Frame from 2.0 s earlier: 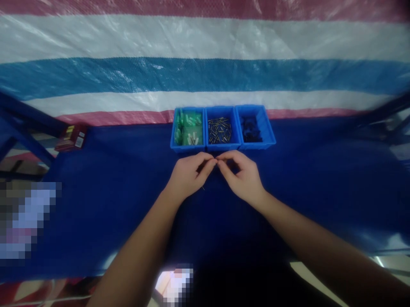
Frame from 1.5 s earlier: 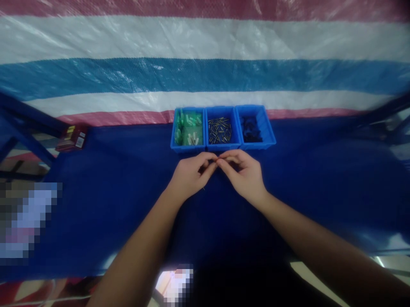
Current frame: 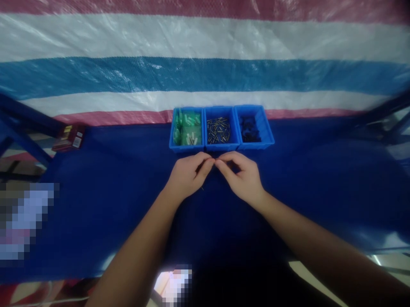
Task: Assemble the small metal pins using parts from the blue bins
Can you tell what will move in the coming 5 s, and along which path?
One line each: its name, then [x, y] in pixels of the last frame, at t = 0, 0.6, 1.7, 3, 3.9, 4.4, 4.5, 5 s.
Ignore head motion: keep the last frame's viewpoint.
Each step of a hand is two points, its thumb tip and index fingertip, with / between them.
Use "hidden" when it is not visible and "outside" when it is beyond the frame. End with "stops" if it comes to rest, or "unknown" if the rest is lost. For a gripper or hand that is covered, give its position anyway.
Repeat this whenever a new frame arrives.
right hand: [217, 162]/[217, 164] [218, 162]/[216, 160] [219, 160]/[217, 159] [220, 158]/[217, 163] [220, 159]/[219, 166] [221, 156]/[221, 169] [220, 157]/[220, 170] [221, 154]/[222, 170]

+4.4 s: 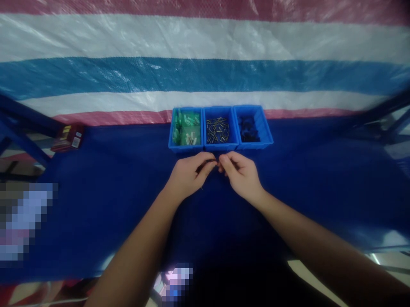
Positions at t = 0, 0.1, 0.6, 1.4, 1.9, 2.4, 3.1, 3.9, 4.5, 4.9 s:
small metal pin: [218, 159] [218, 160] [220, 157] [246, 142] hidden hidden hidden hidden hidden hidden
left hand: [214, 164]/[215, 161] [215, 164]/[214, 166] [213, 165]/[213, 165] [210, 160]/[211, 165] [203, 156]/[207, 159] [203, 154]/[205, 159] [205, 156]/[208, 161] [205, 156]/[208, 162] [206, 157]/[208, 162] [216, 167]/[216, 163]
right hand: [220, 156]/[220, 169] [220, 157]/[219, 169] [220, 154]/[221, 169] [247, 137]/[240, 148] [220, 158]/[218, 156] [218, 167]/[208, 158] [219, 167]/[209, 163] [214, 171]/[209, 173] [218, 172]/[210, 170] [221, 164]/[216, 164]

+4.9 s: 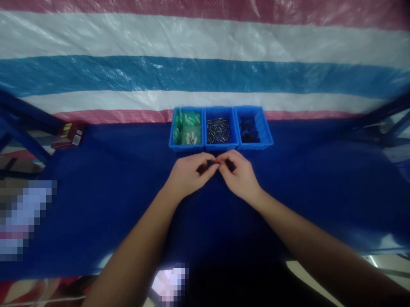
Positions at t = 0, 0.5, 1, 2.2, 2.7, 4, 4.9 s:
small metal pin: [218, 162] [215, 165] [211, 168] [217, 159] [213, 159] stops
left hand: [216, 167]/[216, 162] [208, 159]/[211, 155] [208, 159]/[211, 155] [215, 166]/[217, 160] [210, 159]/[215, 156] stops
right hand: [221, 163]/[216, 164] [217, 170]/[209, 165] [213, 172]/[209, 170] [218, 160]/[217, 157] stops

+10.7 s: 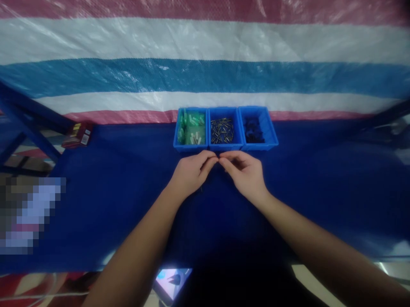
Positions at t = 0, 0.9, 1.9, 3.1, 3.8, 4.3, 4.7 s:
left hand: [215, 161]/[215, 160] [214, 161]/[214, 162] [215, 160]/[214, 161] [206, 153]/[209, 156] [208, 155]/[211, 158] [216, 163]/[218, 154] [217, 163]/[219, 161]
right hand: [220, 160]/[220, 157] [220, 159]/[221, 156] [220, 160]/[220, 158] [226, 158]/[221, 156] [225, 166]/[215, 168] [225, 165]/[223, 161] [225, 164]/[223, 160]

